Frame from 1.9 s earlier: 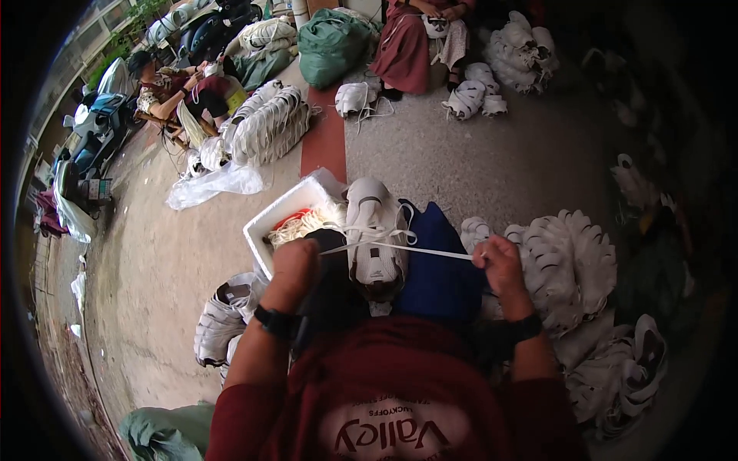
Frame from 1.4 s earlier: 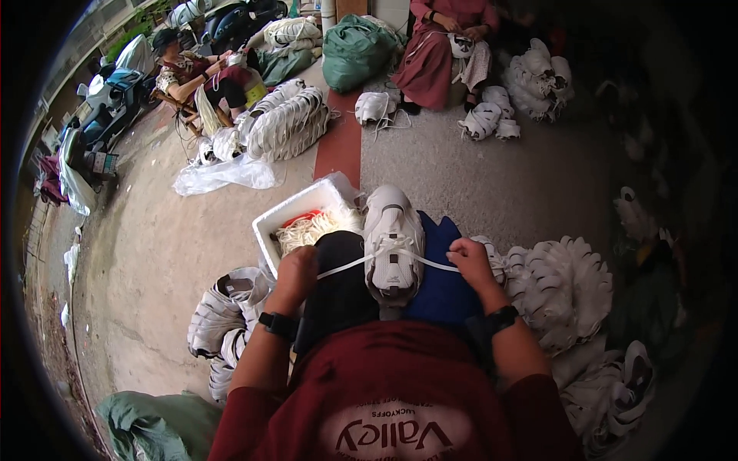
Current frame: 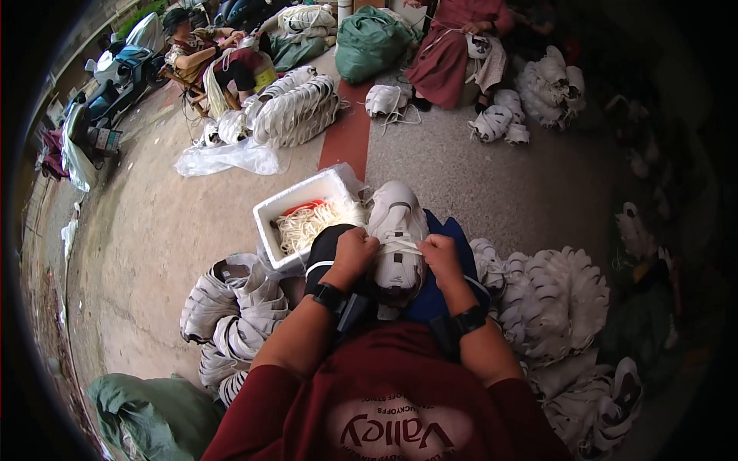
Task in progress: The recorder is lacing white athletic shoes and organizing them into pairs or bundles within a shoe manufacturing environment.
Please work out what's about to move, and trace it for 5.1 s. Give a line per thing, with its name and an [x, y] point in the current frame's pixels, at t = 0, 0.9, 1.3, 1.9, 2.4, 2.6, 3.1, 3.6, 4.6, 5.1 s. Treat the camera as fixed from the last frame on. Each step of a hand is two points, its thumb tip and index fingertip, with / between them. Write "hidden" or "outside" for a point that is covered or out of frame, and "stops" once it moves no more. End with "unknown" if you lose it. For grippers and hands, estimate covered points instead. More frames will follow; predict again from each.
white shoelace: [398, 244] [398, 243] [398, 239] [398, 240] [395, 240] [393, 240] [397, 242] [395, 236] [414, 232] [386, 235]
left hand: [371, 238]/[365, 245] [386, 265]/[381, 242] [385, 242]/[378, 237] [371, 245]/[369, 242] [248, 294]/[248, 294] [225, 313]/[225, 315] [313, 278]/[313, 283] [371, 251]/[368, 254] [411, 246]/[406, 246] [369, 253]/[366, 259]
right hand: [416, 244]/[422, 253] [409, 267]/[419, 243] [410, 248]/[420, 240] [430, 250]/[435, 251] [523, 296]/[522, 299] [531, 320]/[532, 324] [479, 288]/[481, 294] [421, 241]/[426, 245] [418, 251]/[416, 241] [393, 250]/[392, 247]

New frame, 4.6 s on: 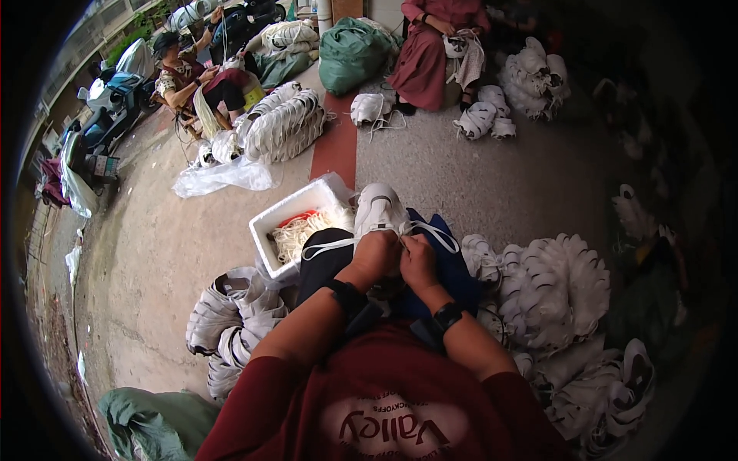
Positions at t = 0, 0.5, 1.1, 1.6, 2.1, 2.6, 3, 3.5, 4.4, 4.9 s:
white shoelace: [400, 230] [371, 235] [376, 233] [376, 232] [372, 232] [380, 241] [379, 237] [380, 235] [389, 237] [387, 239]
left hand: [398, 244]/[393, 245] [357, 253]/[354, 260] [371, 238]/[368, 238] [377, 248]/[371, 249] [367, 245]/[366, 246] [372, 248]/[371, 239] [366, 246]/[366, 242] [370, 255]/[367, 250] stops
right hand: [405, 249]/[402, 240] [379, 249]/[378, 246] [379, 247]/[380, 244] [382, 243]/[380, 240] [377, 245]/[378, 242] [428, 244]/[434, 248] [396, 257]/[391, 242] [391, 249]/[391, 244] [403, 245]/[402, 246] unknown

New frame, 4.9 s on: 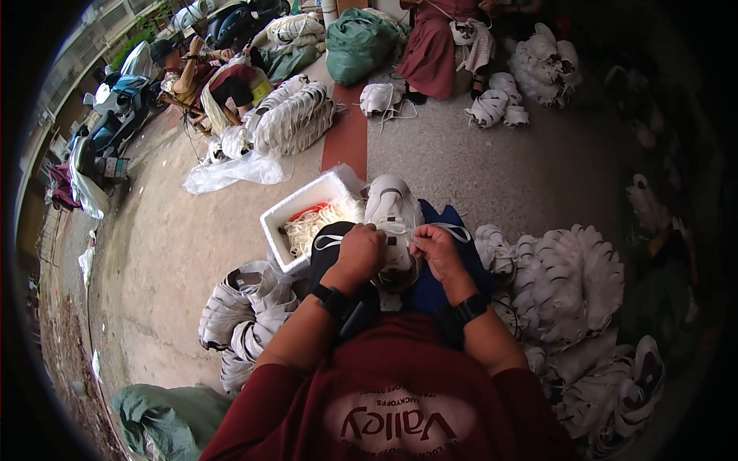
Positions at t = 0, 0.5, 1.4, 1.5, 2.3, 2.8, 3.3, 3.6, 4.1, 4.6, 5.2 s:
left hand: [380, 247]/[378, 245] [383, 246]/[382, 245] [384, 243]/[383, 241] [386, 244]/[386, 239] [402, 255]/[402, 258] [381, 261]/[375, 259] [384, 269]/[381, 265] [382, 268]/[378, 265] [383, 245]/[382, 240] [379, 246]/[381, 237] [369, 249]/[369, 244]

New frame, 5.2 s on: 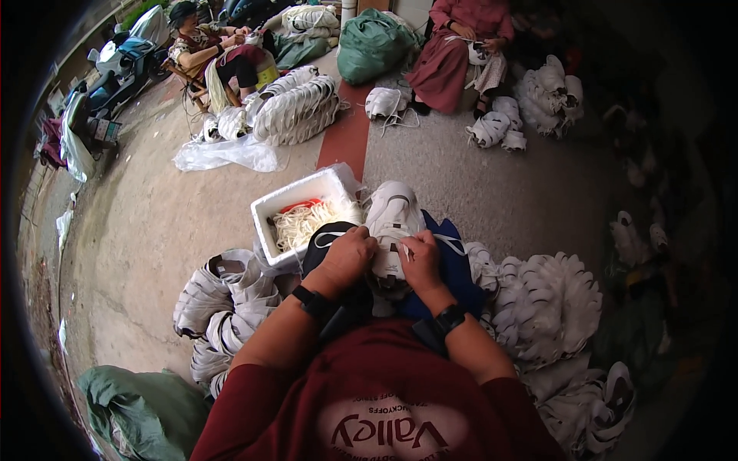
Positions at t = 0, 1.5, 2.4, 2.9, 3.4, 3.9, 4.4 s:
left hand: [370, 252]/[370, 247] [384, 228]/[381, 237] [344, 236]/[340, 233] [378, 257]/[373, 245] [381, 254]/[376, 252] [378, 255]/[370, 253] [377, 256]/[369, 254]
right hand: [403, 246]/[403, 243] [414, 231]/[414, 236] [468, 257]/[472, 253] [407, 263]/[419, 240] [407, 246]/[405, 242] [412, 243]/[414, 241] [409, 253]/[410, 251]

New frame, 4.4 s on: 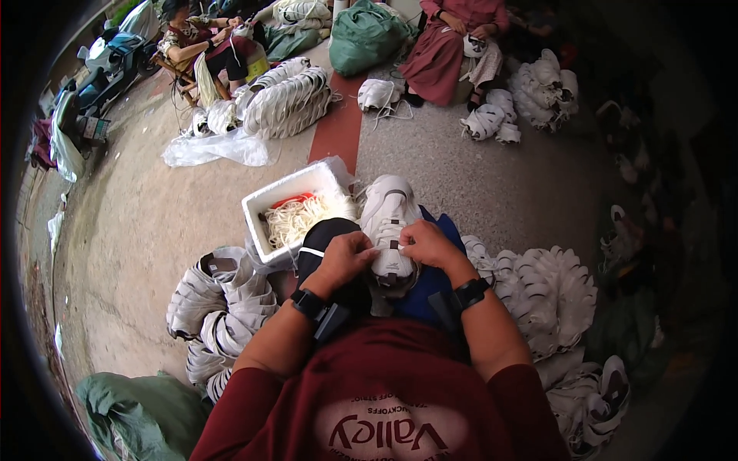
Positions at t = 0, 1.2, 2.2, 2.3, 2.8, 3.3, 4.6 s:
left hand: [376, 252]/[368, 251] [349, 241]/[340, 243] [382, 238]/[380, 235] [382, 239]/[379, 238] [378, 262]/[381, 251] [323, 255]/[326, 248] [367, 260]/[360, 262]
right hand: [409, 249]/[410, 248] [405, 245]/[410, 236] [403, 250]/[413, 248] [405, 248]/[414, 245] [421, 261]/[405, 253] [445, 262]/[447, 264] [421, 250]/[428, 253]

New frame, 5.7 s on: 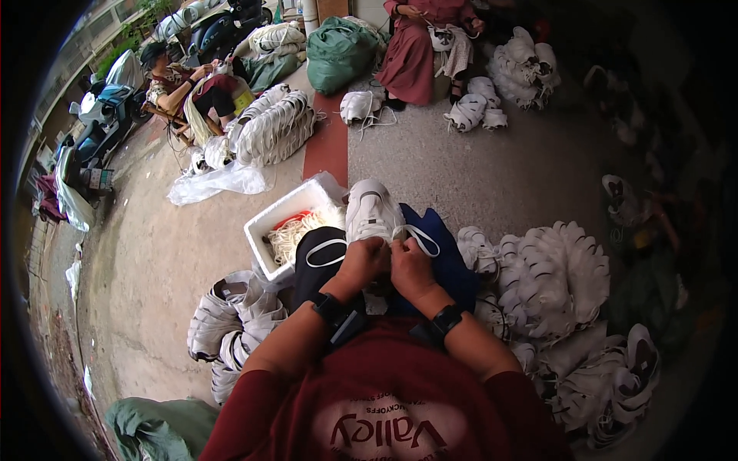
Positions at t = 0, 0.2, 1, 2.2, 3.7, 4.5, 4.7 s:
white shoelace: [379, 234] [379, 233] [367, 237] [371, 232] [375, 246] stops
left hand: [385, 251]/[381, 252] [385, 248]/[380, 247] [325, 241]/[325, 248] [362, 246]/[358, 246] [337, 260]/[334, 260] [278, 292]/[273, 292] [299, 288]/[297, 294]
right hand: [393, 254]/[396, 250] [394, 250]/[396, 244] [371, 255]/[372, 253] [375, 250]/[368, 241] [458, 243]/[464, 255] [491, 251]/[494, 254] [470, 244]/[472, 251]

